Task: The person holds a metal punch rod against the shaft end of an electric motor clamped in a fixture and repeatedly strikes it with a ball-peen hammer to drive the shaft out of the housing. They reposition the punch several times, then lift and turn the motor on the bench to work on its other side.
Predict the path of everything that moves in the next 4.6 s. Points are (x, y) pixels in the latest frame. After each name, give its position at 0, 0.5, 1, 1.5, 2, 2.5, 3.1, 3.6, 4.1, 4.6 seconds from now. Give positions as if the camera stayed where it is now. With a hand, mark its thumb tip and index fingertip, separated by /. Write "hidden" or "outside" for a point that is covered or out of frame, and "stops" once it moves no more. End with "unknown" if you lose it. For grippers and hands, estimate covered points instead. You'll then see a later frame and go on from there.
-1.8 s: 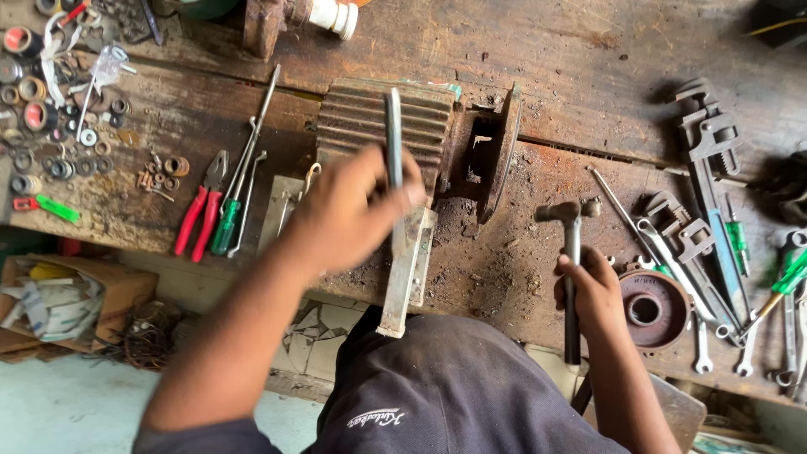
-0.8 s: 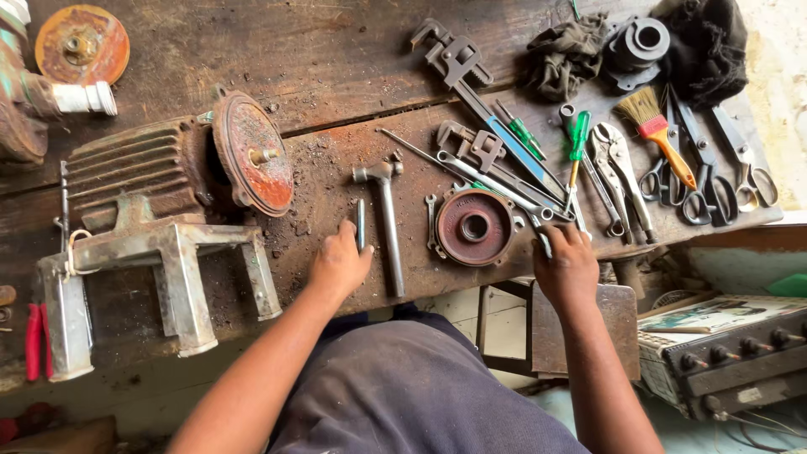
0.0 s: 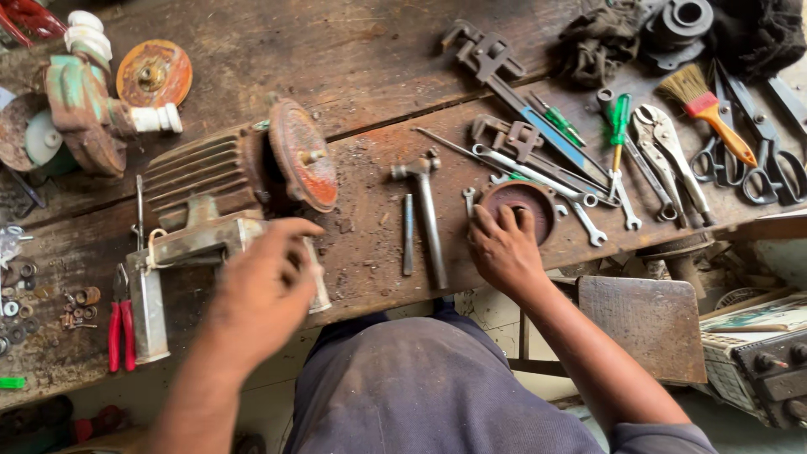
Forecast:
small open-ended spanner: (469, 204) (465, 245) (478, 270) (260, 206) (253, 189) (261, 197) (255, 201) (332, 213) (494, 213) (465, 203)
left hand: (315, 272)/(313, 236) (186, 263)/(173, 241) (218, 261)/(206, 236) (240, 268)/(219, 231) (238, 270)/(219, 232) (241, 269)/(225, 233) (240, 269)/(218, 233) (234, 266)/(213, 230) (133, 284)/(114, 278) (115, 304)/(93, 300)
right hand: (474, 248)/(477, 226) (474, 283)/(479, 256) (491, 282)/(505, 267) (303, 215)/(304, 204) (283, 184)/(293, 177) (281, 160)/(298, 172) (290, 212)/(290, 197) (367, 246)/(358, 209) (498, 218)/(509, 215) (459, 220)/(472, 204)

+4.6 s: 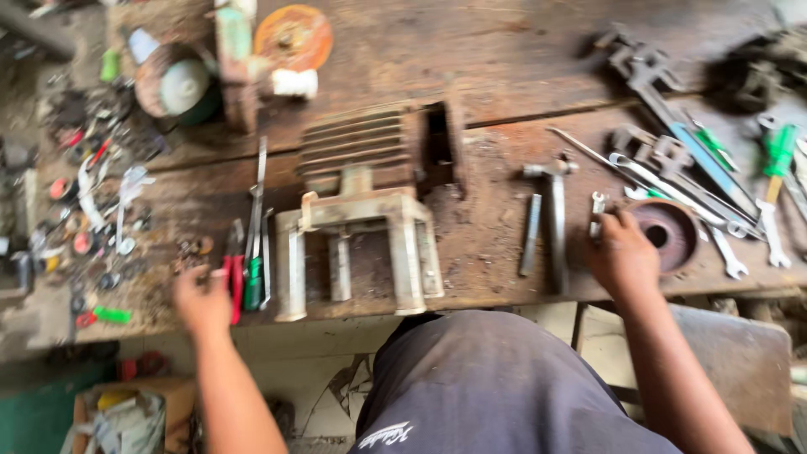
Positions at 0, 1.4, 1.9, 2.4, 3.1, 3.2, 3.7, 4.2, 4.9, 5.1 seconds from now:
steel punch rod with blue marking: (531, 235) (447, 122) (452, 133) (450, 147) (459, 133) (460, 129) (467, 126) (468, 130) (455, 120) (426, 111)
ball-peen hammer: (557, 214) (557, 214) (557, 214) (568, 206) (607, 129) (601, 116) (630, 30) (569, 16) (592, 18) (623, 57)
left hand: (222, 259)/(204, 253) (452, 167)/(442, 152) (452, 171)/(444, 157) (453, 171)/(442, 162) (459, 164)/(445, 155) (460, 160)/(446, 153) (463, 159)/(453, 150) (460, 162)/(447, 151) (461, 153)/(440, 151) (437, 140)/(424, 145)
right hand: (579, 230)/(596, 216) (431, 140)/(439, 126) (447, 155)/(460, 131) (555, 245)/(585, 228) (624, 160)/(610, 176) (620, 148)/(602, 162) (657, 89)/(669, 62) (612, 60)/(637, 34) (622, 65)/(645, 41) (656, 93)/(674, 77)

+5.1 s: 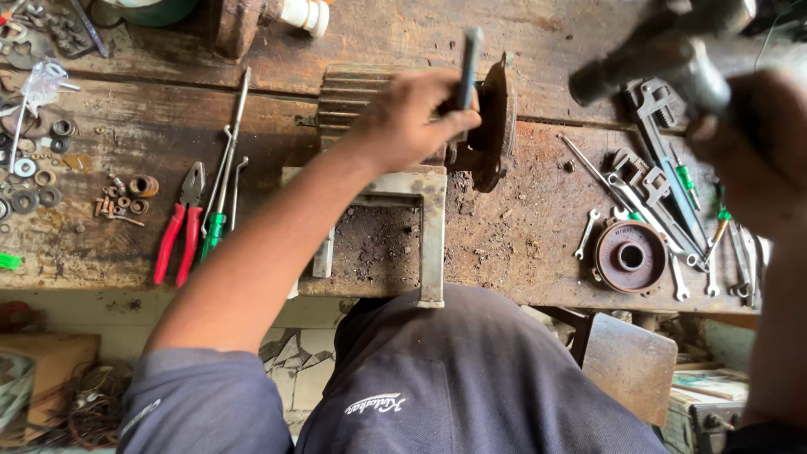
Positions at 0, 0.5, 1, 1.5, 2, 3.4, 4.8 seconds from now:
steel punch rod with blue marking: (465, 86) (322, 268) (237, 408) (205, 377) (265, 298) (354, 268) (522, 253)
ball-peen hammer: (696, 82) (567, 205) stops
rusty ribbed electric motor with metal stand: (393, 120) (393, 120) (393, 120) (393, 120) (393, 120) (393, 120) (358, 131)
left hand: (474, 120)/(458, 122) (434, 273)/(425, 266) (320, 410)/(316, 395) (246, 394)/(249, 385) (242, 334)/(247, 328) (253, 370)/(259, 343) (257, 189)/(221, 182)
right hand: (701, 124)/(714, 113) (563, 225)/(566, 208) (425, 236)/(420, 225) (429, 214)/(427, 202) (472, 261)/(478, 253) (289, 365)/(285, 315) (499, 34)/(480, 50)

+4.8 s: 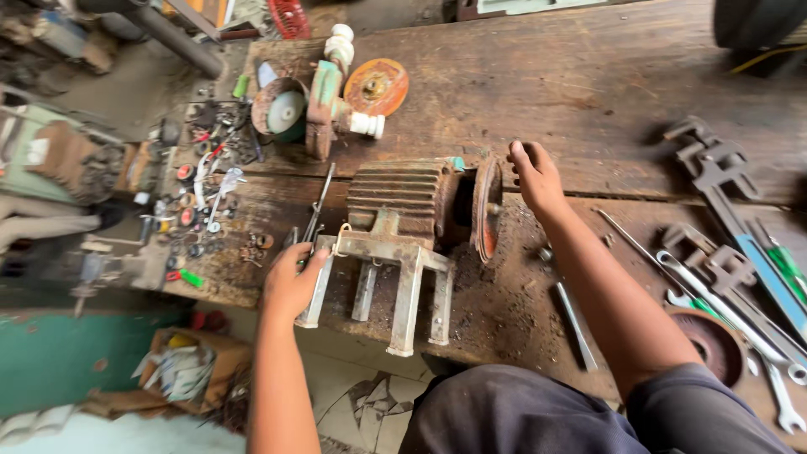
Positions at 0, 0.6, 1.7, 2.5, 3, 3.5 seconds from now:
rusty ribbed electric motor with metal stand: (407, 208) (399, 220) (441, 207) (476, 205) (452, 233) (472, 244)
left hand: (324, 250)/(307, 244) (325, 245)/(332, 273) (345, 236)/(361, 252) (375, 201)/(387, 197) (356, 196)/(390, 201) (390, 173)/(416, 181)
right hand: (508, 131)/(505, 141) (486, 144)/(485, 171) (541, 140)/(534, 150) (606, 223)/(619, 221) (532, 287)/(549, 285) (491, 360)/(511, 368)

